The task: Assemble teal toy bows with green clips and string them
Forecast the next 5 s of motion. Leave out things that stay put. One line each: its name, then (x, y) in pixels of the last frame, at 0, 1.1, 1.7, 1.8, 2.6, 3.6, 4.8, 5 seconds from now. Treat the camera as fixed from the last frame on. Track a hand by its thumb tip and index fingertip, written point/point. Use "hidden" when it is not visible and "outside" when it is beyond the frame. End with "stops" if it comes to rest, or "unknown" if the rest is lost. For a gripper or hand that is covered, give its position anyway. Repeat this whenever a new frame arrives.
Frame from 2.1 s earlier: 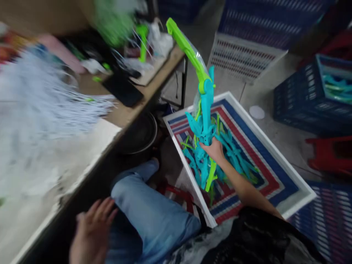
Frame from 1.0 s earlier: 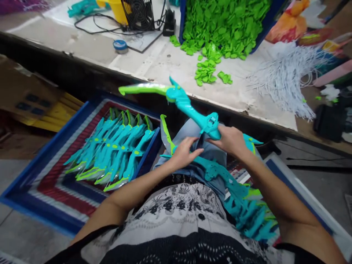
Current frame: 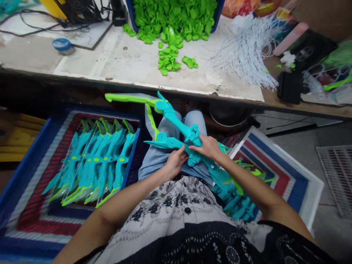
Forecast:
teal toy bow with green tips: (192, 135) (232, 109) (184, 127) (183, 126) (226, 26) (179, 124) (189, 115) (189, 115)
teal toy bow with green tips: (193, 155) (169, 146) (175, 154) (174, 154) (168, 155) stops
small green clip: hidden hidden hidden hidden hidden (193, 73) (201, 80) (203, 82)
left hand: (185, 145)/(186, 147) (185, 156)/(184, 150) (192, 169)/(187, 161) (194, 164)/(191, 156) (273, 20)/outside (181, 132)/(183, 113) (190, 115)/(188, 113) (189, 114)/(189, 115)
right hand: (190, 145)/(199, 141) (230, 128)/(238, 120) (191, 135)/(191, 129) (191, 135)/(190, 129) (196, 57)/(194, 47) (196, 71)/(193, 72) (202, 87)/(200, 82) (199, 87)/(197, 80)

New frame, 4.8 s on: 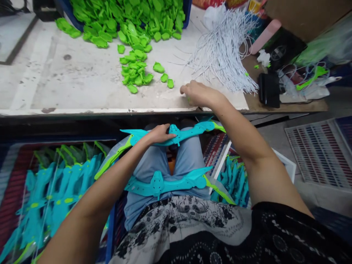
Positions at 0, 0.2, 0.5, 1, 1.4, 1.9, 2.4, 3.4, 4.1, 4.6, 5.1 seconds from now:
teal toy bow with green tips: (174, 135) (174, 137) (175, 137) (174, 137) (179, 149) (176, 144) (176, 141) (177, 142) (178, 141) (175, 140) (176, 142)
small green clip: (182, 95) (184, 97) (178, 103) hidden hidden hidden hidden hidden hidden hidden hidden
small green clip: (171, 84) (171, 84) (171, 84) (171, 84) (170, 84) (185, 97) (182, 97) (178, 145) (177, 146) hidden hidden
small green clip: (164, 78) (164, 78) (164, 78) (164, 78) (164, 78) (164, 78) (164, 78) (164, 78) (164, 78) (164, 78) (170, 90)
left hand: (175, 136)/(172, 132) (175, 137)/(174, 135) (174, 136)/(174, 135) (173, 135)/(174, 130) (176, 147)/(178, 137) (174, 142)/(176, 136) (174, 138)/(175, 131) (177, 135)/(176, 136) (180, 141)/(174, 140) (175, 149)/(178, 140) (177, 148)/(173, 130)
right hand: (183, 102)/(181, 96) (181, 104)/(176, 95) (182, 104)/(175, 101) (187, 112)/(180, 110) (173, 89)/(169, 84) (184, 95)/(179, 93) (186, 99)/(181, 96) (181, 149)/(176, 144) (175, 147)/(177, 130) (167, 87)/(169, 84) (174, 89)/(170, 89)

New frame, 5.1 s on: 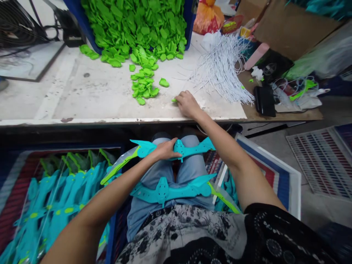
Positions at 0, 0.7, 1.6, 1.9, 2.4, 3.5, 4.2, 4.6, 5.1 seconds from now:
teal toy bow with green tips: (162, 191) (162, 191) (162, 191) (162, 191) (162, 188) (179, 174) (176, 170) (178, 173) (180, 174)
small green clip: (174, 100) (184, 105) (179, 150) (178, 150) (179, 147) stops
small green clip: (164, 83) (164, 83) (164, 83) (164, 83) (169, 85) (179, 175) (177, 173) (179, 173) hidden
left hand: (181, 155)/(177, 137) (181, 150)/(179, 140) (182, 146)/(179, 144) (180, 144)/(179, 140) (167, 193)/(166, 175) unknown
right hand: (178, 100)/(174, 100) (183, 105)/(182, 103) (177, 153)/(177, 140) (176, 138)/(175, 133) (171, 89)/(170, 85) (183, 183)/(177, 178) (177, 177)/(176, 163) (164, 94)/(157, 91) (183, 107)/(181, 104)

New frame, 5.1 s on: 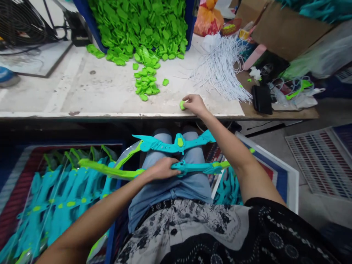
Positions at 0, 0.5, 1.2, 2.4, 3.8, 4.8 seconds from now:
teal toy bow with green tips: (180, 144) (180, 144) (180, 144) (177, 142) (170, 141) (170, 141)
teal toy bow with green tips: (180, 167) (182, 169) (181, 169) (177, 167) (177, 167) (172, 167)
small green clip: (180, 142) (180, 142) (180, 142) (177, 140) (169, 140) (169, 140)
small green clip: (182, 106) (182, 121) (182, 174) (175, 169) stops
white string: hidden hidden hidden hidden (226, 139) (212, 145)
left hand: (179, 172)/(179, 168) (182, 167)/(179, 169) (183, 170)/(179, 167) (178, 158)/(178, 147) (227, 177)/(223, 177) (234, 166)/(231, 167)
right hand: (184, 105)/(182, 101) (182, 128)/(180, 124) (180, 176)/(182, 169) unknown

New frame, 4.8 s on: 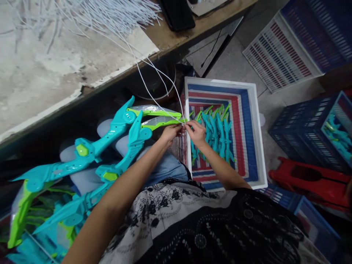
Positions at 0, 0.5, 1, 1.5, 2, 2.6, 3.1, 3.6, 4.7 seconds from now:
teal toy bow with green tips: (84, 152) (84, 152) (84, 152) (84, 152) (84, 152) (80, 153) (80, 153) (84, 155) (96, 142)
teal toy bow with green tips: (109, 177) (108, 177) (108, 182) (113, 186) stops
white string: (165, 110) (170, 98) (144, 180) (147, 182) stops
white string: (168, 78) (167, 73) (167, 90) (163, 92) (177, 80) (171, 78) (173, 69) (82, 167) (34, 205)
right hand: (186, 124)/(184, 125) (186, 120)/(186, 121) (193, 134)/(193, 135) (195, 134)/(195, 133) (179, 114)/(182, 117) (178, 116)/(176, 118) (174, 120)/(174, 112) (173, 117)/(176, 99) (75, 158)/(68, 153)

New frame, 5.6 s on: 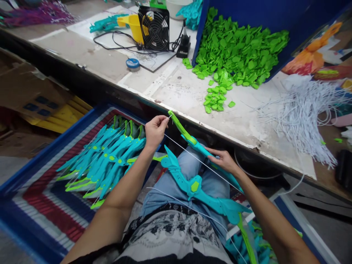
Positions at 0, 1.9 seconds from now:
teal toy bow with green tips: (212, 156) (197, 168)
white string: (202, 164) (183, 171)
left hand: (168, 119)/(168, 120) (160, 137)/(164, 136)
right hand: (208, 157)/(204, 149) (179, 95)/(178, 97)

